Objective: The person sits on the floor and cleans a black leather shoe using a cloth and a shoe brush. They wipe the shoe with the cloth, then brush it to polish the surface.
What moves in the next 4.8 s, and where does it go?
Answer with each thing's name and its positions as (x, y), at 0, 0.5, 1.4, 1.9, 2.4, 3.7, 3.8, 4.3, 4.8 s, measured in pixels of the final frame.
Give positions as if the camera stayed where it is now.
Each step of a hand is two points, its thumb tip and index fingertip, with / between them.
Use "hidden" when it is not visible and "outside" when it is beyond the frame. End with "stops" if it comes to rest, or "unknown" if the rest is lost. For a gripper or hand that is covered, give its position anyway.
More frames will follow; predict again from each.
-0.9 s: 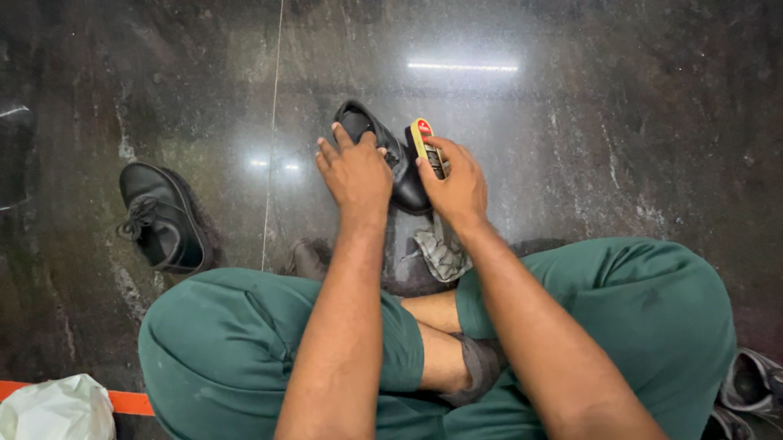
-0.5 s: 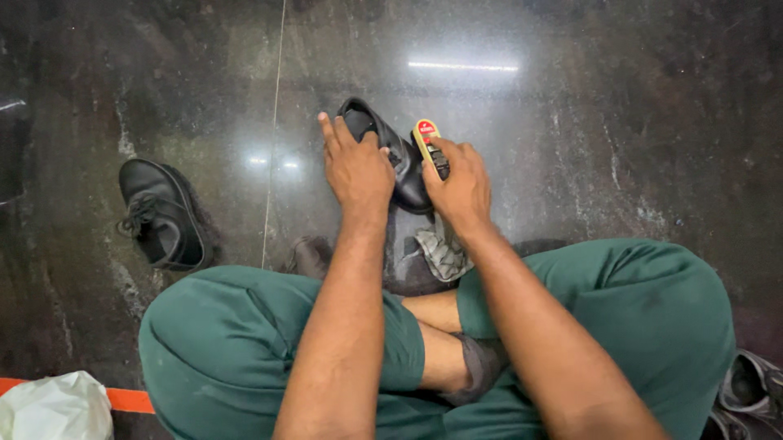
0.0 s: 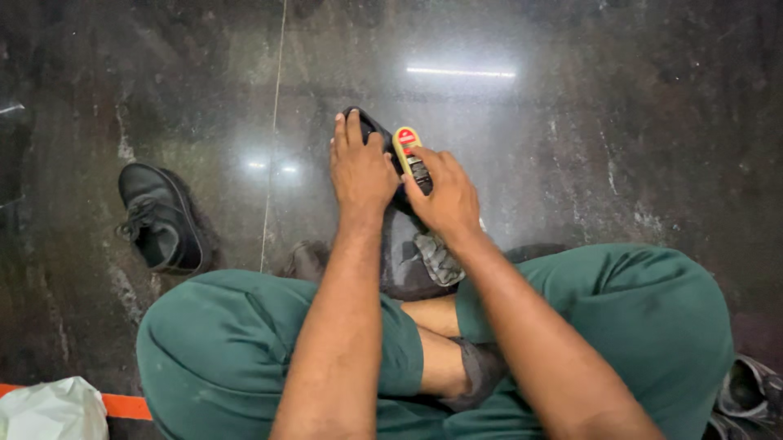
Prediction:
yellow shoe brush with red and black label: (414, 160) (418, 153) (427, 156) (447, 158) (436, 148) (421, 149) (407, 154) (458, 138) (452, 139)
left hand: (389, 153)/(377, 138) (389, 151)/(375, 139) (384, 164)/(379, 140) (382, 161)/(379, 146) (382, 159)/(369, 148) (381, 160)/(371, 155) (382, 159)/(371, 158) (376, 174)/(374, 139) (390, 168)/(377, 159)
right hand: (414, 173)/(421, 145) (415, 173)/(420, 147) (424, 169)/(432, 141) (433, 170)/(444, 143) (427, 164)/(436, 133) (417, 168)/(427, 138) (409, 175)/(416, 145) (449, 154)/(463, 129) (441, 156)/(453, 130)

